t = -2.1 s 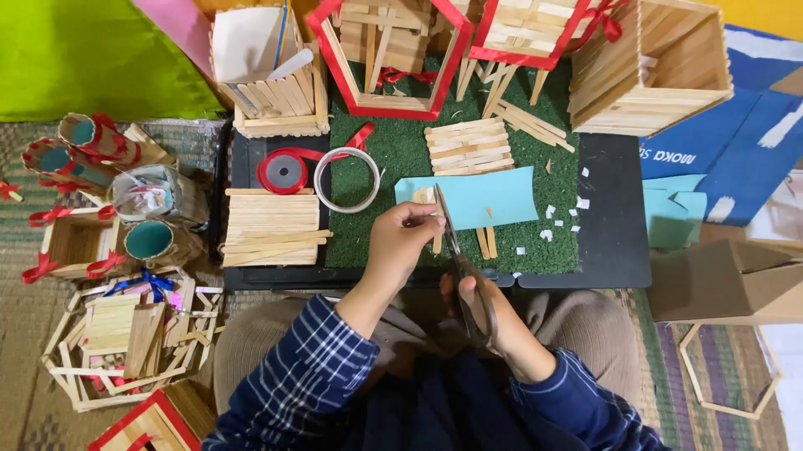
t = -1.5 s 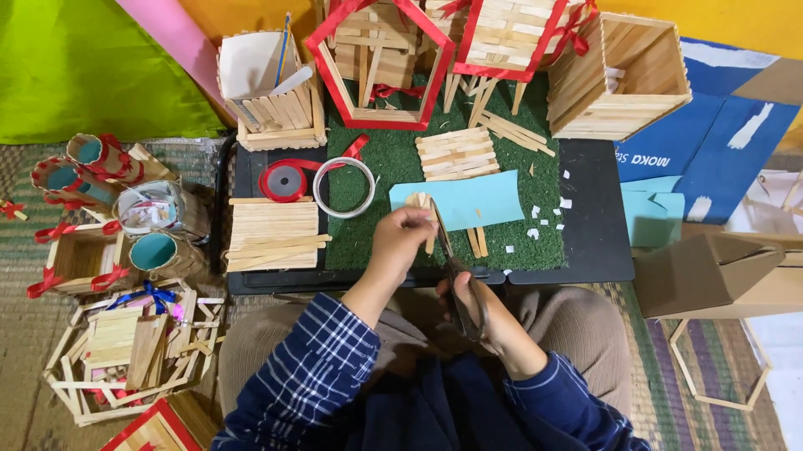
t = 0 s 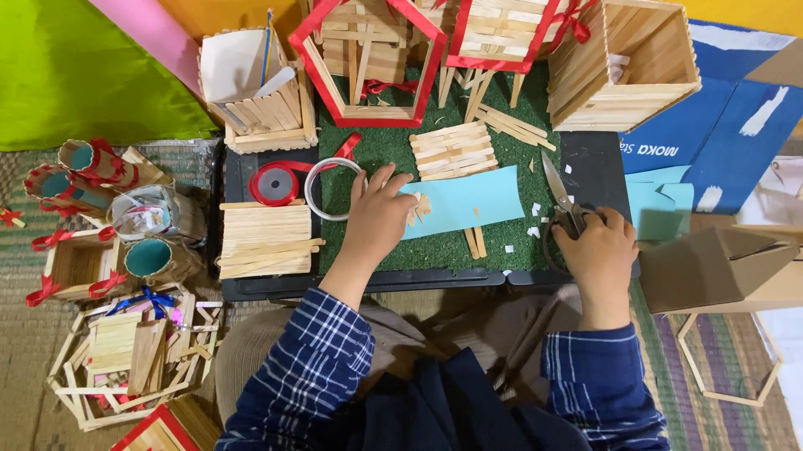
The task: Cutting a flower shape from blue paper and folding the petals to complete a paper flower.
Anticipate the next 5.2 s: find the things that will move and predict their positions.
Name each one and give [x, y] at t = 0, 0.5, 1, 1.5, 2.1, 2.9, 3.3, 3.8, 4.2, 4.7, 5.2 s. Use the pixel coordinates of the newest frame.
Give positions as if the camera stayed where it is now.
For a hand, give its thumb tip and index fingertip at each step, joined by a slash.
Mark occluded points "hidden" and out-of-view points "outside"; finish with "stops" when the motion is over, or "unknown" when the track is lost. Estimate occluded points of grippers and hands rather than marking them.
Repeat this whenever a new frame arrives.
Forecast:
scissors with dark handles: [568, 210] [550, 206] stops
small wooden petal piece: hidden hidden [398, 193] [440, 221] [428, 218] [433, 226] [433, 225] [432, 227] [436, 225] [436, 230] [445, 225]
left hand: [409, 208]/[413, 206] [399, 200]/[403, 201] [393, 195]/[398, 186] [421, 211]/[434, 203] [421, 212]/[426, 204] [432, 225]/[433, 204] [430, 226]/[428, 202] [430, 229]/[426, 199] [430, 230]/[422, 201] [435, 234]/[433, 203] [441, 232]/[437, 214]
right hand: [555, 231]/[586, 222] [495, 223]/[491, 210] [424, 210]/[422, 202] [449, 220]/[444, 217] [437, 220]/[433, 216] [441, 223]/[440, 212] [441, 221]/[441, 211] [440, 223]/[441, 210] [450, 217]/[444, 209] [444, 234]/[436, 220] [450, 226]/[456, 207]

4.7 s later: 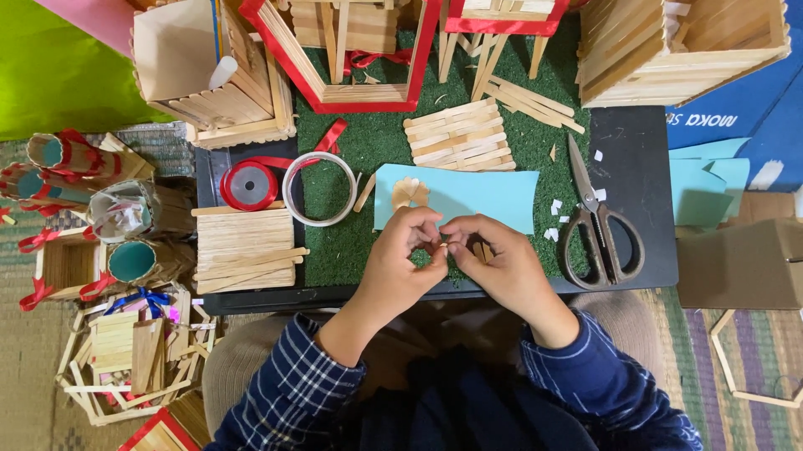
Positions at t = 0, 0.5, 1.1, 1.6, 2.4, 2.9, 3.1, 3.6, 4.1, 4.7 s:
small wooden petal piece: [444, 246] [456, 238] [450, 234] [449, 234] [450, 236] [450, 239] [452, 242] [456, 246] [460, 248] [463, 246]
left hand: [443, 249]/[440, 215] [451, 250]/[446, 226] [444, 244]/[447, 234] [444, 239]/[448, 226] [441, 243]/[448, 234] [443, 248]/[445, 238] [446, 252]/[446, 241] [445, 255]/[449, 244] [456, 261]/[454, 247] [452, 256]/[459, 249]
right hand: [453, 251]/[444, 233] [463, 236]/[471, 214] [454, 236]/[459, 229] [458, 229]/[457, 223] [460, 234]/[465, 223] [470, 231]/[462, 222] [460, 242]/[452, 234] [463, 238]/[455, 246] stops

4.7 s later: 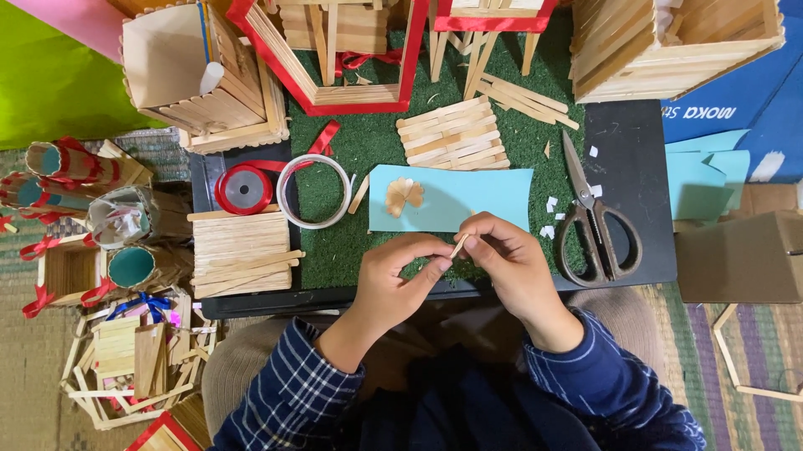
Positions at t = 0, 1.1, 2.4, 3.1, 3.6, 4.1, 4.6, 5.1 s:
scissors with dark handles: [587, 202] [587, 202] [528, 311] [475, 328] [469, 325] stops
small wooden petal piece: [458, 246] [449, 255] [417, 304] [426, 278] [426, 276] [428, 275] [426, 274] [431, 262]
left hand: [448, 255]/[454, 248] [443, 262]/[447, 265] [414, 320]/[408, 313] [422, 293]/[422, 285] [422, 291]/[424, 284] [423, 288]/[423, 284] [420, 285]/[426, 282] [428, 275]/[428, 269]
right hand: [464, 238]/[455, 244] [456, 255]/[452, 255] [509, 364]/[493, 296] [511, 387]/[467, 331] [507, 385]/[468, 330] [504, 382]/[469, 331] [499, 379]/[484, 331] [515, 375]/[453, 299]

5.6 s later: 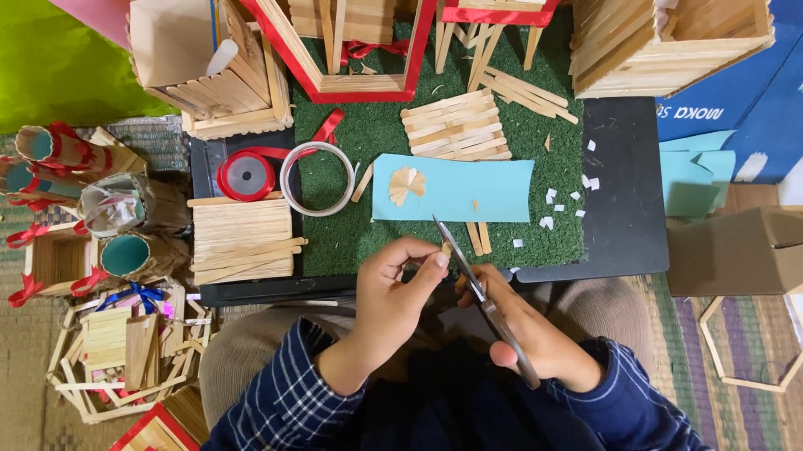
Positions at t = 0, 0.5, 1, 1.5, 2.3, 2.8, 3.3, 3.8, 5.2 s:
scissors with dark handles: [481, 294] [473, 294] [478, 287] [600, 186] [578, 185] [578, 185] [578, 185] [578, 185] [642, 243]
light blue paper strip with wooden flower: [452, 190] [452, 190] [452, 190] [452, 190] [449, 199] [485, 203] [452, 168] stops
white tape roll: [316, 179] [316, 179] [316, 179] [316, 179] [316, 179] [316, 179] [316, 179] [316, 179] [354, 148]
small wooden petal piece: [445, 249] [444, 250] [440, 247] [389, 192] [334, 176] [233, 152] [349, 169] [443, 184] [468, 179]
left hand: [445, 263]/[446, 263] [445, 262]/[449, 262] [443, 258]/[445, 261] [388, 199]/[393, 196] [348, 167]/[355, 171] [258, 144]/[259, 146] [421, 207]/[429, 208] [380, 188]/[394, 178] [348, 172]/[359, 167]
right hand: [506, 352]/[456, 287] [498, 353]/[453, 290] [498, 358]/[475, 298] [582, 205]/[620, 199] [527, 196]/[524, 180] [562, 178]/[558, 152] [464, 190]/[446, 180] [469, 180]/[468, 180] [579, 244]/[587, 225]

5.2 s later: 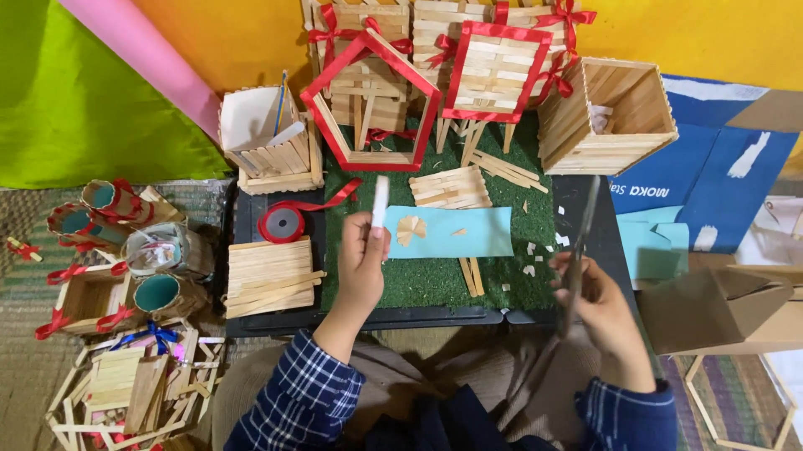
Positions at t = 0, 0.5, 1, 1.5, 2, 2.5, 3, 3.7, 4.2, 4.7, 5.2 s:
scissors with dark handles: [577, 266] [490, 286] [483, 289] [484, 289] [481, 290] [515, 277] [480, 289] [565, 249] [555, 242] stops
white tape roll: [380, 210] [412, 227] [422, 234] [420, 234] [417, 233] [367, 222] [342, 237] stops
small white piece of tape: hidden hidden hidden hidden hidden hidden [427, 254] [417, 233] [442, 252] [460, 246] [528, 197]
left hand: [376, 226]/[383, 224] [408, 251]/[417, 255] [423, 258]/[429, 260] [422, 259]/[427, 264] [420, 258]/[426, 261] [388, 238]/[391, 235] [405, 247]/[417, 240] [400, 249]/[417, 234] [411, 259]/[442, 246] [403, 244]/[405, 214] [407, 242]/[395, 200]
right hand: [552, 292]/[558, 279] [472, 342]/[497, 293] [455, 337]/[498, 293] [462, 343]/[496, 302] [463, 342]/[497, 301] [488, 305]/[522, 280] [487, 318]/[505, 292] [562, 275]/[591, 267] [485, 250]/[477, 237] [463, 245]/[461, 241] [510, 236]/[531, 196]

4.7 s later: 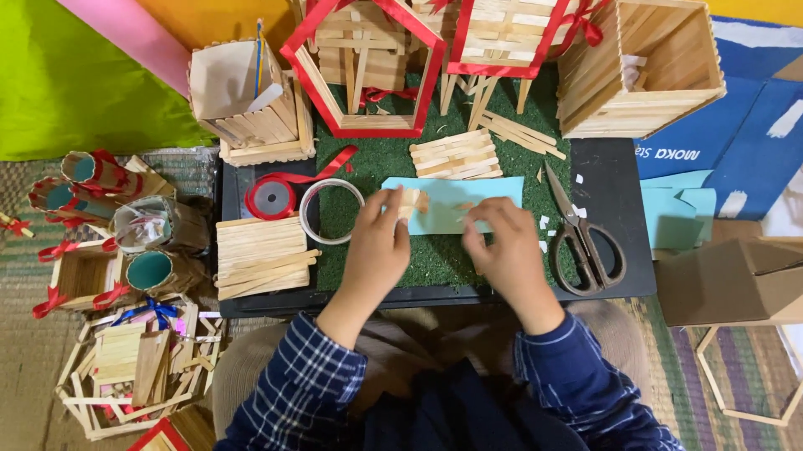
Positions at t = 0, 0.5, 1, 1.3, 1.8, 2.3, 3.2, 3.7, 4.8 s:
light blue paper strip with wooden flower: [453, 205] [460, 210] [492, 207] [455, 170] [463, 188] [424, 201] [442, 184] [437, 188] [439, 199]
small white piece of tape: [465, 220] [545, 163] [578, 176] [584, 190] [489, 234] [464, 245] [459, 247] [460, 249] hidden
left hand: [401, 219]/[404, 184] [407, 215]/[393, 167] [423, 223]/[436, 198] [412, 217]/[406, 189] [458, 248]/[427, 189] [449, 249]/[422, 220] [450, 244]/[418, 205] [456, 246]/[423, 213] [460, 256]/[429, 226]
right hand: [469, 220]/[467, 215] [522, 207]/[548, 162] [543, 198]/[584, 172] [563, 209]/[589, 183] [491, 241]/[491, 234] [470, 246]/[468, 246] [467, 248]/[467, 251] stops

